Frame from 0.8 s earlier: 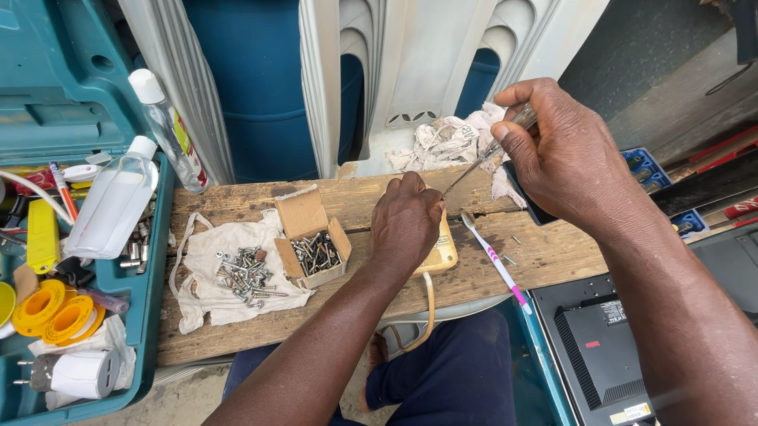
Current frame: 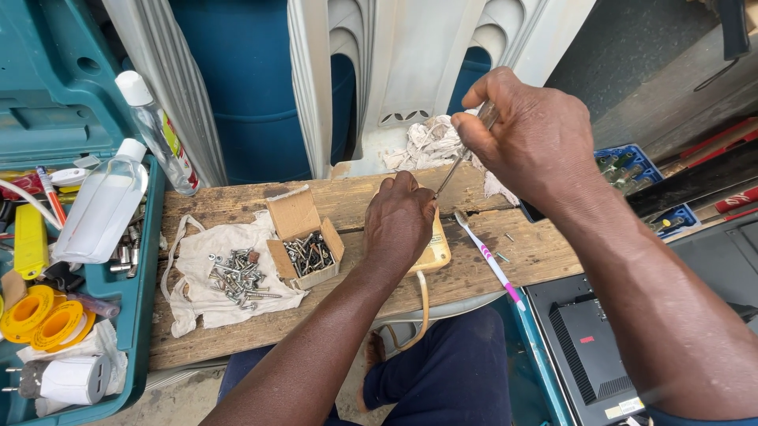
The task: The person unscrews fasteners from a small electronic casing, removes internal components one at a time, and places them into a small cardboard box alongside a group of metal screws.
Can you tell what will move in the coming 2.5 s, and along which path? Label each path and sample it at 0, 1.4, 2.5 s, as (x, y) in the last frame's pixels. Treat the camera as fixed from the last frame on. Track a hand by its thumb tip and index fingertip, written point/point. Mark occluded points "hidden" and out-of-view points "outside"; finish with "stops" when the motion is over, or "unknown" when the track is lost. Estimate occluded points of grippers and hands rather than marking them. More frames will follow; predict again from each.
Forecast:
left hand: (432, 205)/(430, 203) (445, 217)/(431, 198) (447, 218)/(432, 200)
right hand: (460, 117)/(475, 104) (467, 133)/(480, 103) (449, 125)/(483, 100)

